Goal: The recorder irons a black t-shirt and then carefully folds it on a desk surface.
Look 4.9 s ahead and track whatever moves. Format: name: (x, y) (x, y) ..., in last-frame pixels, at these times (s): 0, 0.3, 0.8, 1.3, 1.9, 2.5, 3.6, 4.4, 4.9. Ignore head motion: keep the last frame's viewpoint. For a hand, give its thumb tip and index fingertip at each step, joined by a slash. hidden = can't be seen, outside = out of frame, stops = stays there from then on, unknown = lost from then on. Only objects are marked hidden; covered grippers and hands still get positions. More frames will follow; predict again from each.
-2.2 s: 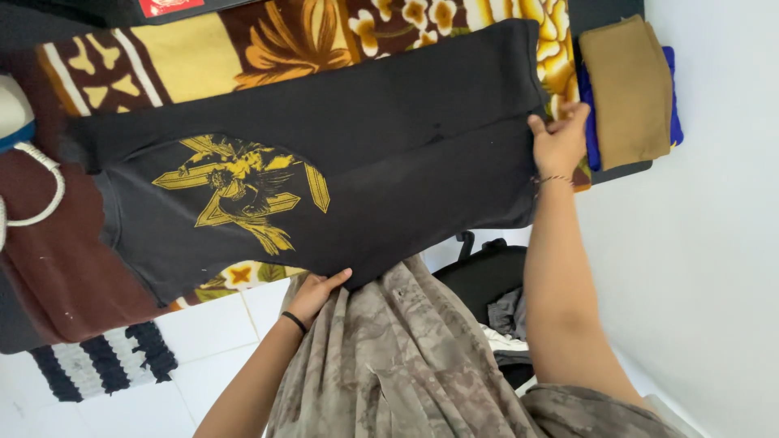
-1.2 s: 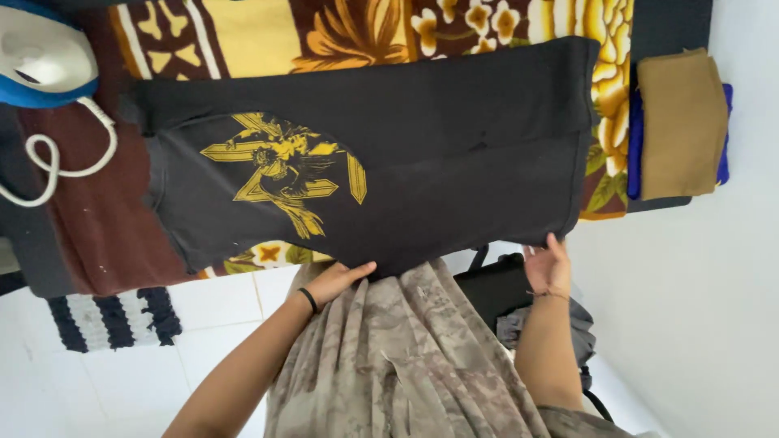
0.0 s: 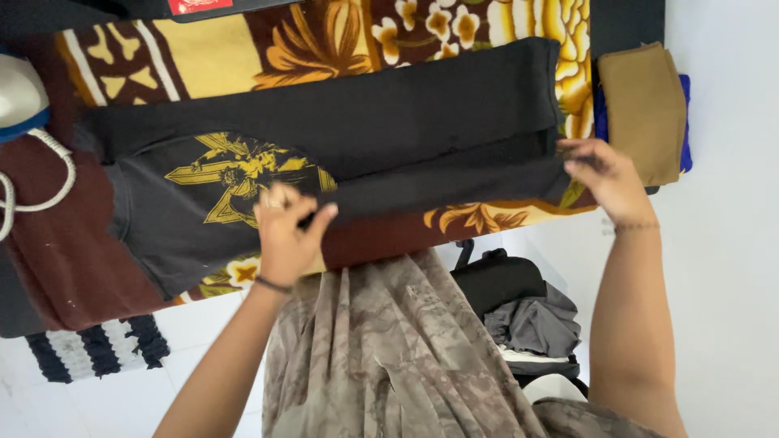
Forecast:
black t-shirt with yellow print: (329, 152) (330, 156) (329, 156) (337, 154) (347, 145) (344, 134) (351, 119) stops
blue and white corded iron: (18, 97) (18, 97) (18, 97) (18, 97) (18, 97) (18, 97) (233, 215) (304, 204) (281, 201)
left hand: (334, 211)/(317, 209) (324, 140)/(309, 146) (331, 127)/(323, 122) (317, 127)/(309, 127) (149, 256)/(154, 234) (161, 209)/(140, 217) (80, 243)/(83, 204) (131, 221)/(121, 216) (158, 220)/(152, 207)
right hand: (564, 172)/(568, 163) (549, 110)/(557, 115) (551, 96)/(559, 106) (555, 95)/(564, 101) (358, 136)/(351, 116) (414, 137)/(423, 102) (193, 282)/(197, 231) (251, 234)/(278, 204) (223, 222)/(259, 194)

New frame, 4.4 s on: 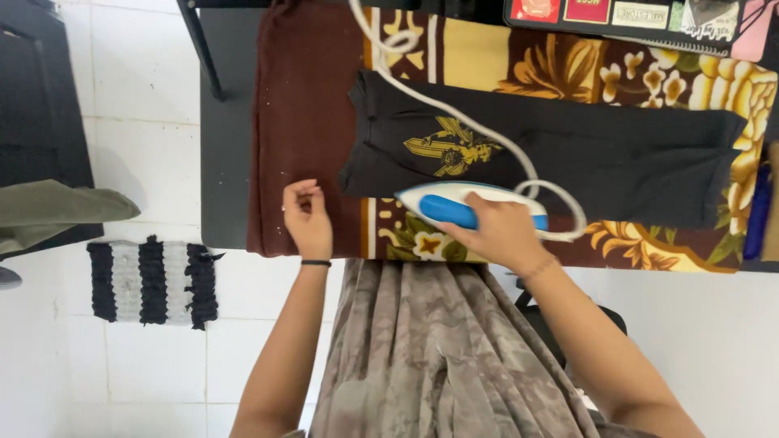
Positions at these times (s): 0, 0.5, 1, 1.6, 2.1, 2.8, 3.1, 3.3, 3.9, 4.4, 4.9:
blue and white corded iron: (471, 208) (444, 201) (523, 211) (524, 163) (564, 180) (588, 182) (652, 172) (625, 178) (681, 172) (663, 167) (713, 195)
left hand: (316, 190)/(313, 185) (357, 195)/(359, 183) (383, 184)/(385, 171) (474, 194)/(488, 166) (515, 131)/(501, 113) (503, 125)/(497, 123) (527, 129)/(523, 108) (634, 109)/(614, 52) (566, 90)/(602, 114) (480, 140)/(512, 151) (434, 164)/(470, 172)
right hand: (444, 224)/(468, 204) (416, 209)/(442, 191) (508, 202)/(530, 196) (522, 138)/(553, 141) (564, 156)/(591, 163) (582, 166)/(608, 170) (666, 142)/(688, 149) (640, 151)/(656, 154) (693, 287)/(670, 277) (653, 163)/(666, 156) (698, 192)/(713, 184)

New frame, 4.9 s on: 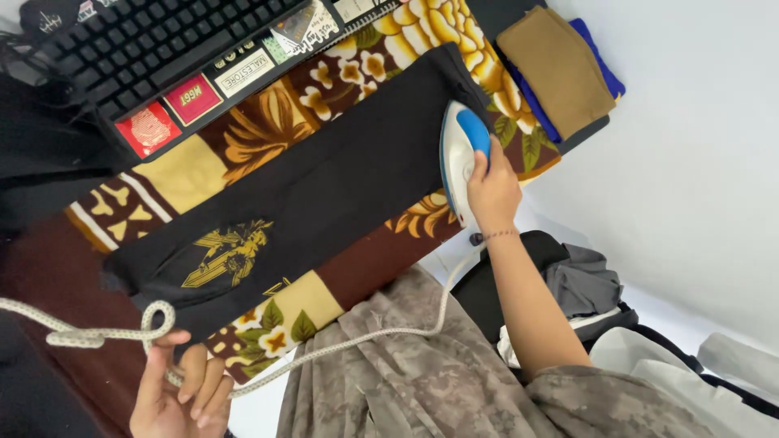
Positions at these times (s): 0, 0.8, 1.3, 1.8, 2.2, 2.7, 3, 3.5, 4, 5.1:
blue and white corded iron: (467, 161) (359, 233) (414, 174) (400, 153) (410, 174) (332, 252) (294, 289) (274, 305) (275, 300) (112, 289)
left hand: (147, 352)/(179, 339) (82, 397)/(112, 367) (65, 429)/(87, 408) outside/(60, 437) outside outside outside outside outside outside
right hand: (477, 147)/(489, 129) (351, 253)/(353, 220) (405, 159)/(414, 165) (388, 142)/(417, 141) (394, 165)/(411, 169) (298, 277)/(317, 252) (250, 338)/(265, 306) (208, 374)/(226, 337) (196, 366)/(213, 334) outside

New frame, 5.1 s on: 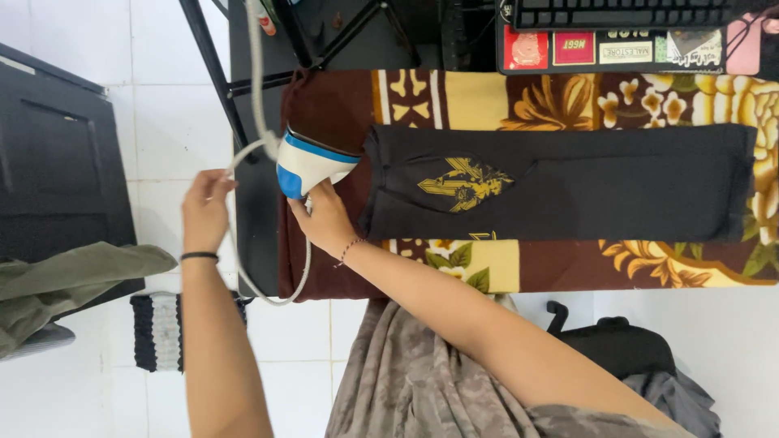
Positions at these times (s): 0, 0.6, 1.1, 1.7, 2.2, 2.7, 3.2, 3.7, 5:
black t-shirt with yellow print: (554, 183) (554, 183) (554, 183) (510, 194) (533, 185) (515, 185) (534, 183) (466, 188) (481, 187)
blue and white corded iron: (312, 164) (289, 167) (247, 176) stops
left hand: (224, 179)/(225, 175) (261, 215)/(239, 201) (345, 246)/(334, 241) (524, 238)/(524, 212) (551, 216)/(551, 187) (559, 225)/(545, 184) (538, 198)/(535, 192) (512, 198)/(499, 177) (510, 228)/(505, 189)
right hand: (290, 198)/(295, 182) (319, 229)/(316, 185) (656, 191)/(667, 189) (695, 219)/(709, 220) (725, 185)/(732, 183) (691, 186)/(722, 188) (660, 190)/(674, 168) (584, 197)/(593, 172) (504, 145)/(505, 137)

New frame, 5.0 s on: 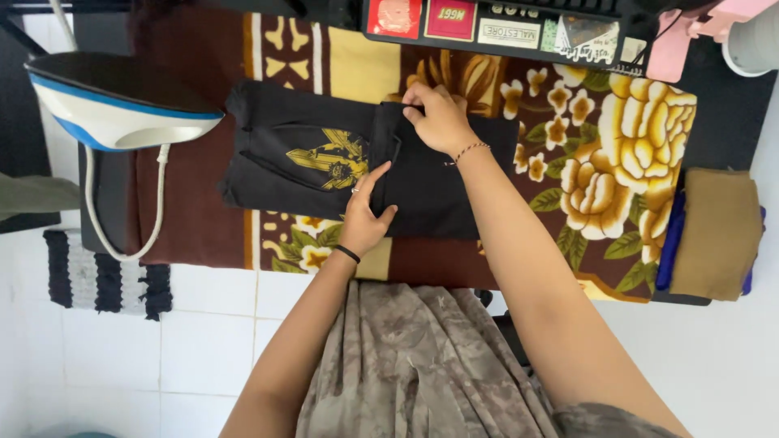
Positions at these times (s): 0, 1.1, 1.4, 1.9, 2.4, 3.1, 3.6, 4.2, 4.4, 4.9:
black t-shirt with yellow print: (371, 161) (376, 162) (382, 169) (383, 173) (389, 162) stops
blue and white corded iron: (119, 107) (119, 107) (119, 107) (119, 107) (119, 107) (164, 99) (319, 169) (446, 187) (432, 157) (431, 141)
left hand: (395, 210)/(389, 166) (434, 206)/(438, 168) (406, 238)/(408, 213) (381, 231)/(384, 228) (429, 232)/(435, 200) (157, 124)/(108, 114) (323, 207)/(324, 182) (394, 156)/(389, 159) (379, 155)/(379, 156) (398, 148)/(400, 140)
right hand: (407, 115)/(409, 107) (482, 197)/(494, 168) (489, 238)/(499, 220) (490, 250)/(492, 245) (466, 212)/(475, 182) (342, 224)/(334, 206) (362, 243)/(368, 203) (457, 179)/(462, 164) (435, 146)/(446, 132) (435, 135)/(457, 117)

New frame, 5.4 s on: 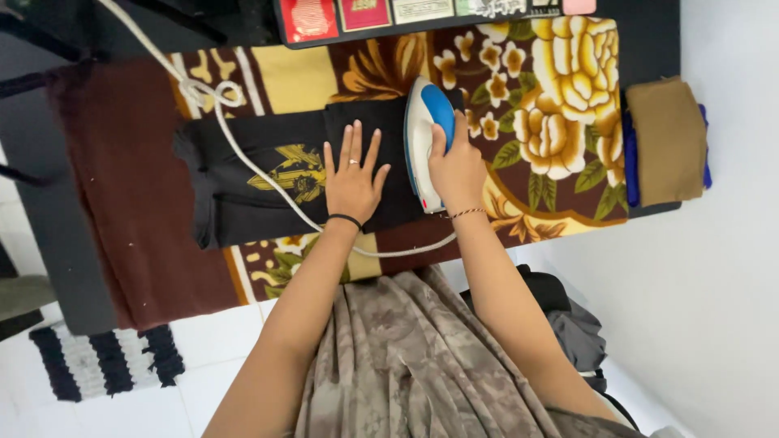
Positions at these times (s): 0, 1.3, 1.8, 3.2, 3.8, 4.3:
black t-shirt with yellow print: (326, 170) (326, 170) (326, 170) (363, 164) (419, 157) (410, 158)
blue and white corded iron: (433, 144) (582, 163) stops
left hand: (387, 167)/(378, 133) (291, 239)/(296, 197) (298, 266)/(266, 223) (348, 204)/(331, 186) (231, 226)/(283, 224) (312, 165)/(299, 146)
right hand: (438, 132)/(459, 116) (533, 178)/(561, 167) (395, 195)/(397, 189) (296, 175)/(310, 138) (452, 150)/(444, 122) (453, 194)/(486, 173)

